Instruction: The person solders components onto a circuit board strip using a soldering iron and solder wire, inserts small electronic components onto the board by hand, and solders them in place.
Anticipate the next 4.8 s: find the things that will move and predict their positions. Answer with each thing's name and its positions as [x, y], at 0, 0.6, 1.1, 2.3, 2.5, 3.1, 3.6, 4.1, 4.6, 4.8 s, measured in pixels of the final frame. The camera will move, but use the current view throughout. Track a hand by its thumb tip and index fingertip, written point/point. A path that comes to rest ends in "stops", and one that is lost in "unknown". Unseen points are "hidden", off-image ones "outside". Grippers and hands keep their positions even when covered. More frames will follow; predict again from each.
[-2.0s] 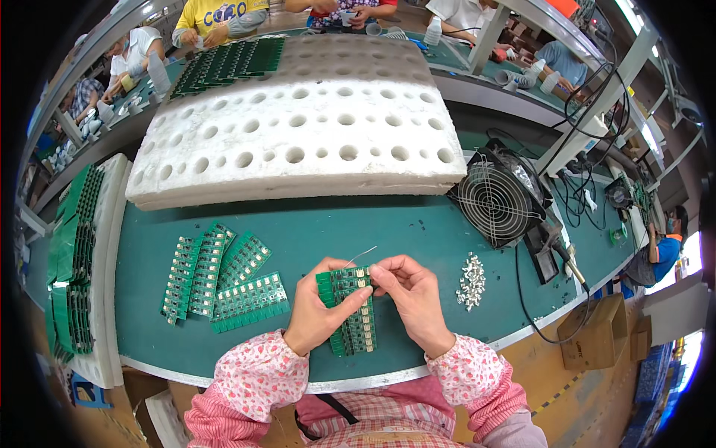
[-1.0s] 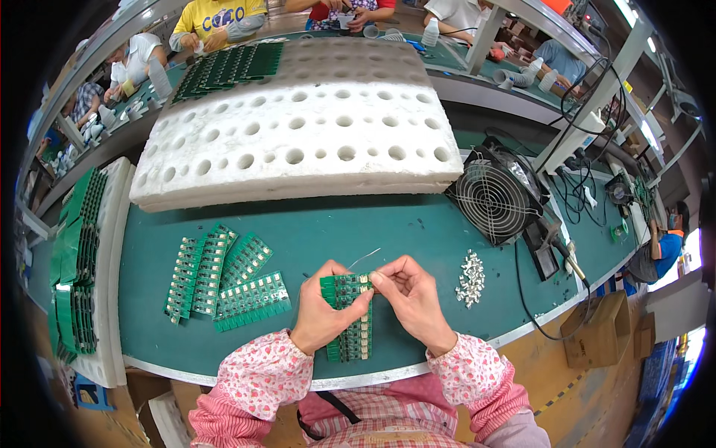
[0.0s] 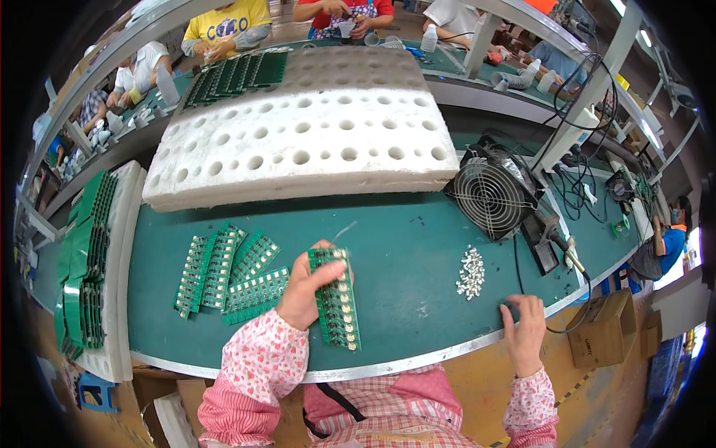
green circuit board strip: [336, 297] [371, 312] [369, 314] [365, 311] [375, 301] [383, 301] [373, 305] [367, 308] [371, 314] [374, 311]
thin solder wire: [342, 232] [399, 285] [393, 285] [378, 267] [379, 266] [383, 261] [387, 258] [383, 263] [387, 269] [381, 266]
small white connector: hidden hidden hidden hidden hidden hidden [423, 280] [386, 282] hidden hidden
left hand: [342, 266]/[335, 262] [397, 312]/[387, 302] [391, 314]/[384, 302] [379, 292]/[371, 288] [393, 277]/[383, 277] [397, 281]/[387, 274] [379, 282]/[373, 278] [382, 288]/[372, 286] [387, 296]/[372, 289] [390, 298]/[374, 283]
right hand: [500, 310]/[505, 305] [415, 310]/[416, 301] [409, 312]/[411, 302] [425, 281]/[431, 269] [470, 277]/[473, 267] [453, 267]/[455, 263] [430, 284]/[429, 279] [392, 285]/[390, 285] [392, 291]/[393, 287] [400, 285]/[401, 283]

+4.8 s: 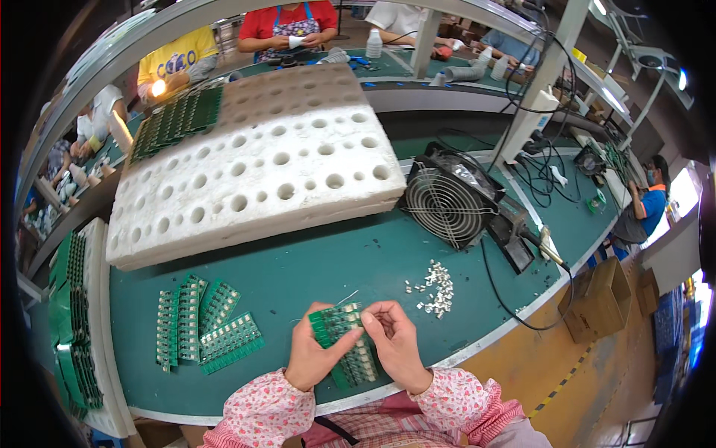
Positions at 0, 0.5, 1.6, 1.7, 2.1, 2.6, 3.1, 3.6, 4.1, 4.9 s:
green circuit board strip: [345, 345] [340, 337] [360, 336] [360, 336] [345, 338] [344, 343] [352, 339] [345, 329] [345, 328] [340, 325]
thin solder wire: [346, 299] [347, 292] [372, 291] [376, 291] [357, 291] [357, 298] [365, 294] [357, 294] stops
left hand: [359, 330]/[341, 318] [349, 322]/[339, 316] [372, 323]/[365, 309] [373, 325]/[367, 311] [358, 325]/[351, 313] [360, 332]/[351, 321] [370, 340]/[361, 316] [352, 324]/[349, 309] [355, 323]/[352, 309] [359, 327]/[351, 309]
right hand: [368, 315]/[370, 312] [416, 297]/[415, 288] [419, 306]/[416, 297] [419, 303]/[416, 297] [372, 316]/[372, 312] [368, 323]/[367, 321] [373, 321]/[376, 316] [403, 267]/[402, 261] [370, 315]/[371, 316] [390, 298]/[390, 286]

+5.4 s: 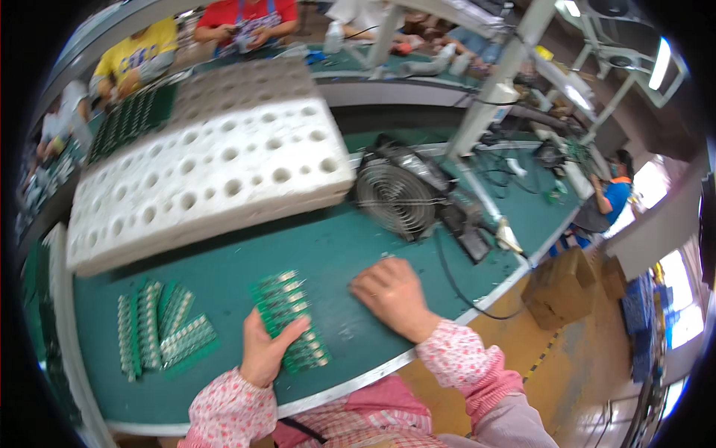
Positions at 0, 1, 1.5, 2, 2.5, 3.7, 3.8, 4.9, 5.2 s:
left hand: [305, 322]/[293, 303] [304, 321]/[299, 308] [308, 326]/[301, 310] [307, 326]/[296, 308] [306, 323]/[297, 306] [307, 322]/[300, 307] [307, 321]/[300, 308] [309, 324]/[301, 304] [319, 337]/[310, 304]
right hand: [360, 292]/[362, 285] [317, 314]/[317, 315] [316, 314]/[322, 309] [344, 299]/[350, 286] [360, 288]/[364, 284] [340, 315]/[340, 310] [336, 317]/[335, 312] [320, 314]/[322, 314] [325, 311]/[328, 310]

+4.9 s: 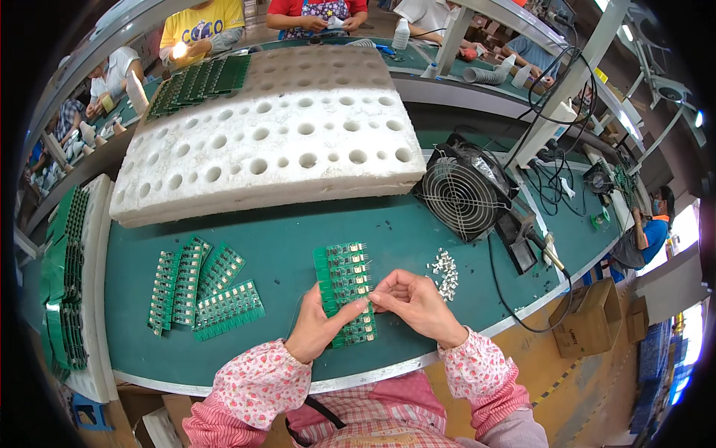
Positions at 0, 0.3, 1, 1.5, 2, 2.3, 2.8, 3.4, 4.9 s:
green circuit board strip: [346, 295] [352, 286] [344, 285] [343, 283] [343, 282] [344, 281] [342, 281] [339, 282] [335, 280]
left hand: [362, 303]/[357, 282] [369, 317]/[366, 284] [360, 309]/[358, 287] [361, 303]/[357, 284] [365, 302]/[361, 284] [364, 301]/[359, 281] stops
right hand: [375, 295]/[375, 295] [380, 293]/[383, 293] [440, 276]/[443, 271] [425, 279]/[428, 273] [394, 291]/[396, 287] [395, 294]/[396, 288] [377, 293]/[373, 291] [374, 294]/[372, 295] [377, 299]/[375, 299]

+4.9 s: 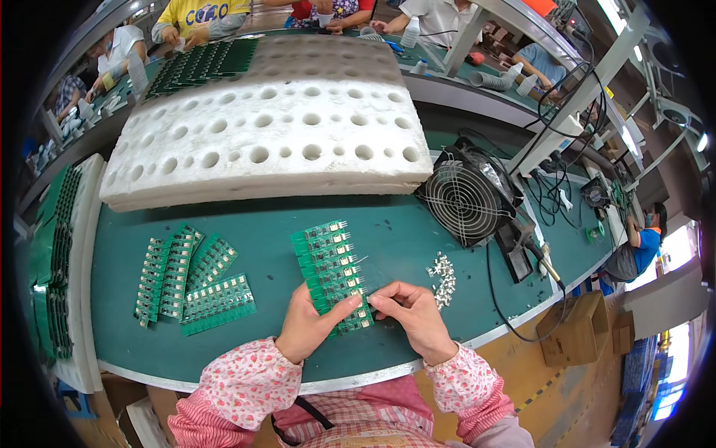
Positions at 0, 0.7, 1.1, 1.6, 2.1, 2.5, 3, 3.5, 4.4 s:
green circuit board strip: [332, 279] [333, 279] [330, 273] [338, 270] [345, 266] [342, 267] [333, 270] stops
small white connector: hidden hidden hidden hidden hidden [379, 288] [372, 291] [382, 289] [367, 304]
left hand: [356, 300]/[352, 285] [357, 300]/[352, 284] [355, 301]/[350, 279] [364, 297]/[357, 272] [370, 293]/[364, 269] [365, 294]/[360, 271] [357, 298]/[353, 277] [354, 296]/[349, 279] [353, 296]/[347, 280]
right hand: [374, 300]/[371, 301] [368, 301]/[371, 300] [369, 298]/[376, 289] [431, 274]/[437, 272] [418, 279]/[423, 280] [396, 290]/[393, 284] [382, 298]/[384, 287] [389, 295]/[385, 284] [374, 304]/[371, 304]

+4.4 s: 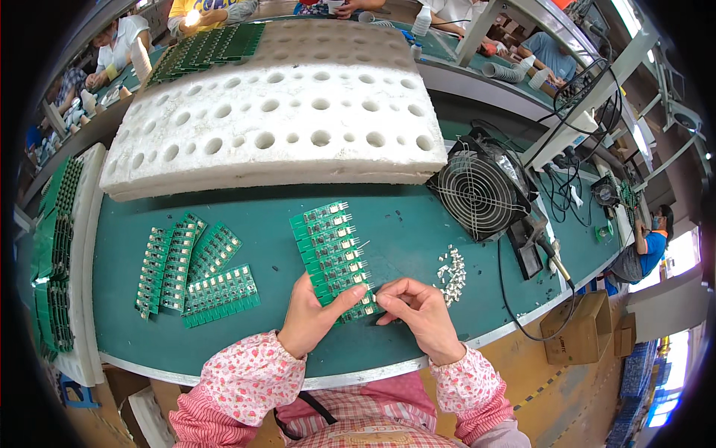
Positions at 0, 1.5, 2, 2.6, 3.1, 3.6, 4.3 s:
green circuit board strip: [335, 262] [335, 268] [325, 261] [331, 265] [324, 259] [361, 267] [369, 317]
thin solder wire: [364, 244] [363, 249] [351, 239] [360, 247] [349, 237] [368, 270] [395, 314]
left hand: [362, 290]/[355, 272] [361, 294]/[355, 275] [353, 284]/[347, 270] [360, 293]/[349, 276] [352, 284]/[342, 270] [345, 297]/[332, 258] [382, 335]/[378, 315]
right hand: [383, 298]/[380, 298] [447, 284]/[450, 280] [385, 303]/[380, 303] [379, 307]/[379, 307] [370, 307]/[371, 306] [393, 314]/[395, 312] [404, 333]/[405, 324]

